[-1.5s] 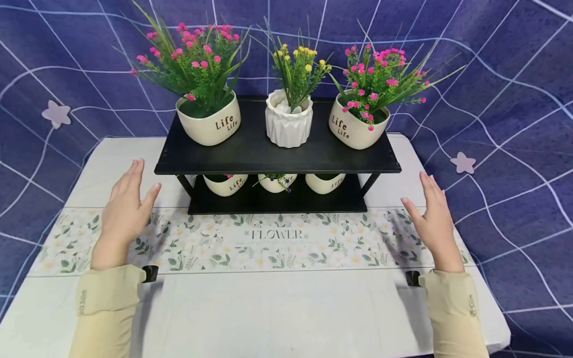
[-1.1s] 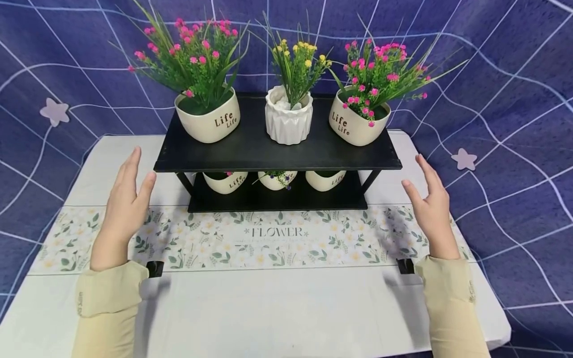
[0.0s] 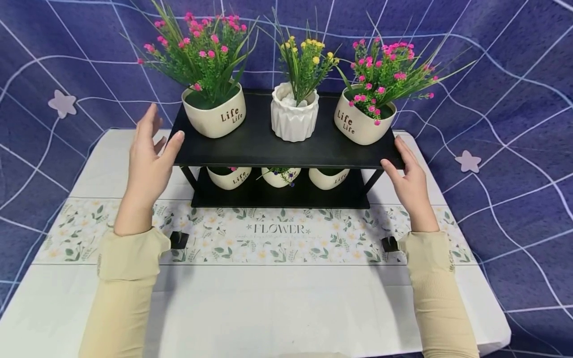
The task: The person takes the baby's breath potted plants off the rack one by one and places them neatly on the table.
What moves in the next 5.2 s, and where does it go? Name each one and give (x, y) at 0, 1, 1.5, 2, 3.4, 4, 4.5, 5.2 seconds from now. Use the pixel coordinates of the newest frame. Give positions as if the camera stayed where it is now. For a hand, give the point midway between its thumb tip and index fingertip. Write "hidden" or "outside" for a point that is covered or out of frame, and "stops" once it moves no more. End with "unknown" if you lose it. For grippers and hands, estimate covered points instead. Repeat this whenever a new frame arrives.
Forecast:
pink flowers in cream Life pot: (211, 93) (212, 94) (211, 94) (211, 94) (170, 81) (100, 83) (101, 106) (119, 134)
left hand: (161, 118) (190, 104) (196, 102) (202, 103) (161, 96) (93, 104) (92, 127) (106, 150)

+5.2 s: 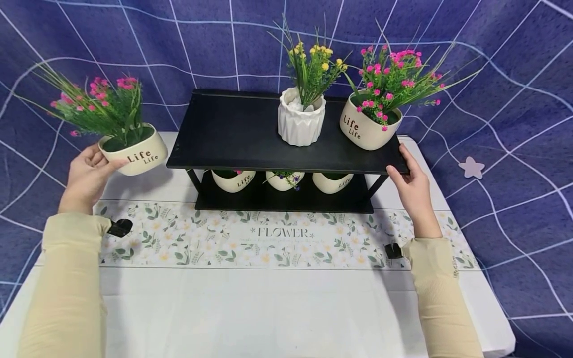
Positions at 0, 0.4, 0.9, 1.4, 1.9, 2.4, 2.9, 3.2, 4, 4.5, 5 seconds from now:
pink flowers in cream Life pot: (126, 135) (139, 147) (154, 158) (156, 165) (153, 168) (152, 167) (153, 166) (154, 164) stops
left hand: (112, 152) (123, 160) (133, 168) (136, 173) (132, 180) (130, 178) (132, 178) (134, 176) (134, 171) (125, 176) (111, 177)

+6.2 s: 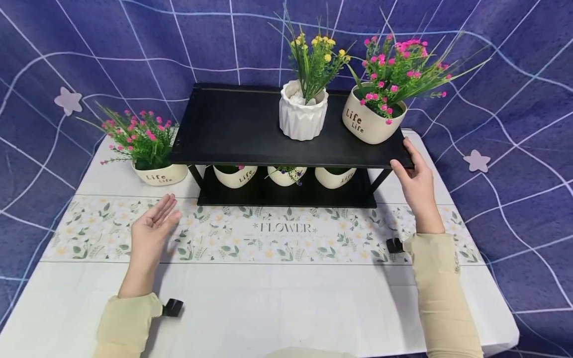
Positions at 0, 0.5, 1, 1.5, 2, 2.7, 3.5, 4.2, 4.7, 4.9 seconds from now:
yellow flowers in white ribbed pot: (304, 94) (304, 94) (304, 94) (304, 94) (304, 94) (304, 94) (306, 94) (305, 95) (298, 95) (290, 96)
left hand: (168, 204) (197, 206) (234, 177) (256, 137) (268, 106) (277, 92) (292, 93) (297, 96) (290, 96) (281, 97)

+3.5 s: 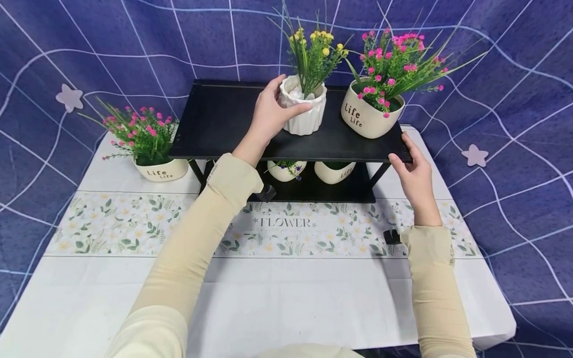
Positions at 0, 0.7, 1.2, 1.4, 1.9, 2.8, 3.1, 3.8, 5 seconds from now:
yellow flowers in white ribbed pot: (304, 89) (304, 90) (297, 90) (288, 91) (259, 93) (193, 100) (168, 104) (142, 119) (117, 152)
left hand: (291, 89) (296, 91) (289, 91) (280, 92) (249, 94) (184, 102) (161, 105) (134, 123) (109, 155)

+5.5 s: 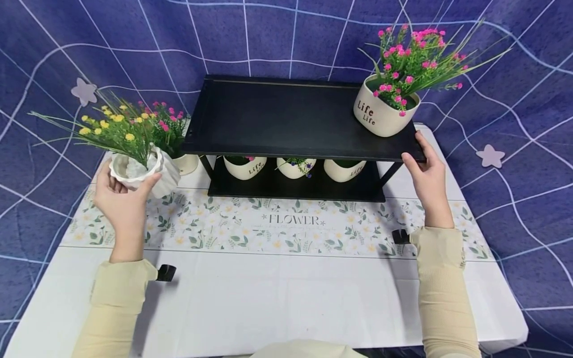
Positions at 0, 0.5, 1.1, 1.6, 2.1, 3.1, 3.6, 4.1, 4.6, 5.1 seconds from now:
yellow flowers in white ribbed pot: (141, 162) (147, 171) (154, 179) (161, 178) (164, 176) (167, 171) (168, 168) (169, 166) (170, 166) (177, 167)
left hand: (131, 164) (137, 172) (144, 179) (150, 180) (153, 181) (151, 176) (152, 174) (152, 171) (151, 171) (140, 165)

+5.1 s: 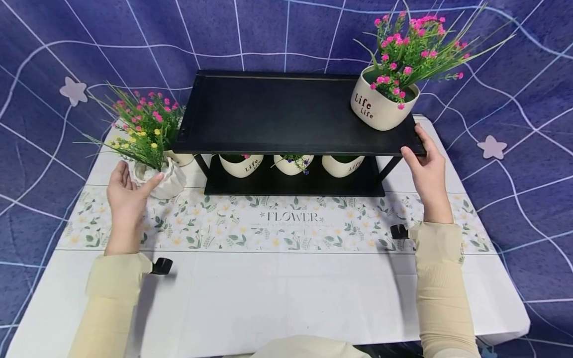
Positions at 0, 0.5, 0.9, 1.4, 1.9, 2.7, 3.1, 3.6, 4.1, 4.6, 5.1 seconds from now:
left hand: (132, 166) (124, 137) (138, 106) (165, 96) (181, 102) (190, 105) (192, 106) (189, 114) stops
right hand: (404, 136) (403, 136) (403, 136) (403, 136) (403, 136) (403, 135) (405, 134) (404, 132) (402, 117) (396, 100) (390, 96)

